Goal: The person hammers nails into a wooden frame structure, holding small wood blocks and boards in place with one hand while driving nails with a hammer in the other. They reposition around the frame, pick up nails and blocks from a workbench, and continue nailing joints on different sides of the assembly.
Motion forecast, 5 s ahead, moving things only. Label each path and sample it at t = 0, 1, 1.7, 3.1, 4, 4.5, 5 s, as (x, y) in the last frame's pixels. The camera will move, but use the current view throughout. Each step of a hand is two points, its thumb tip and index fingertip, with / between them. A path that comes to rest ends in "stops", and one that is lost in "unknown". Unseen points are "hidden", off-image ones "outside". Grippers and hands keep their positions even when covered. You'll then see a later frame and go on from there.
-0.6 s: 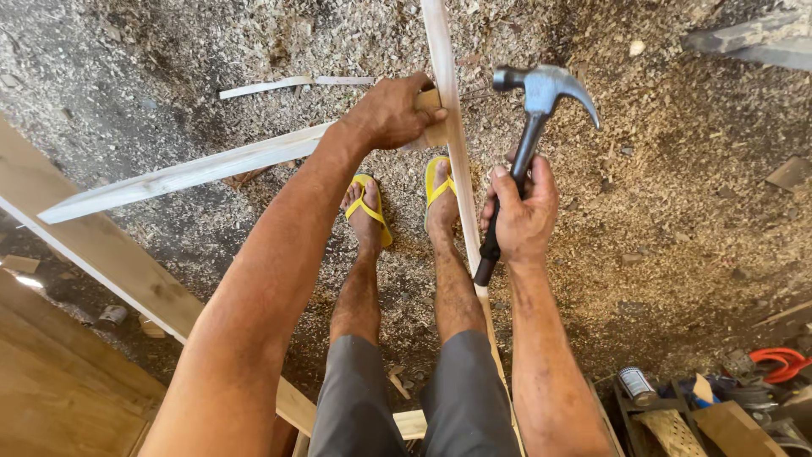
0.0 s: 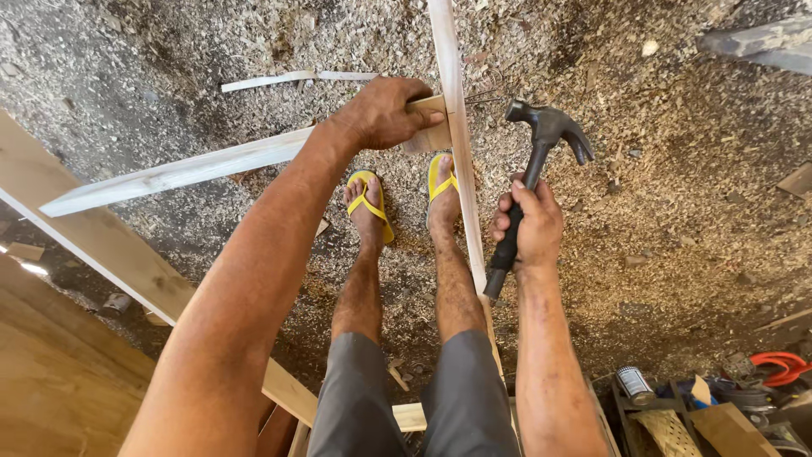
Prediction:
claw hammer with black handle: (532, 175) (410, 252) (410, 216) (415, 187) (422, 187) (423, 193) (523, 216)
left hand: (454, 114)/(440, 102) (444, 108)/(425, 101) (450, 111)/(432, 104) (460, 106)/(435, 73) (456, 105)/(432, 65) (454, 108)/(435, 81) (449, 109)/(442, 95)
right hand: (513, 173)/(512, 168) (402, 222)/(399, 233) (419, 172)/(406, 187) (399, 149)/(384, 156) (393, 155)/(390, 149) (390, 179)/(391, 180) (488, 232)/(509, 230)

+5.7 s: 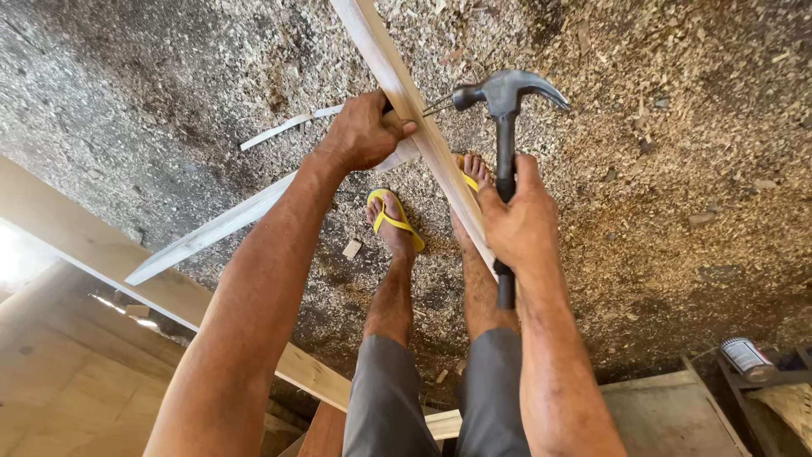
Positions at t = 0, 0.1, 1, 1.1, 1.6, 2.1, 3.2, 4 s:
claw hammer with black handle: (505, 163) (521, 163) (636, 204) (480, 177) (475, 171) (470, 172) (512, 167) (716, 109)
right hand: (488, 190)/(508, 187) (507, 195)/(527, 192) (595, 165)/(628, 154) (485, 186)/(509, 171) (491, 180)/(506, 171) (484, 183)/(503, 173) (491, 186)/(507, 173) (637, 114)/(656, 98)

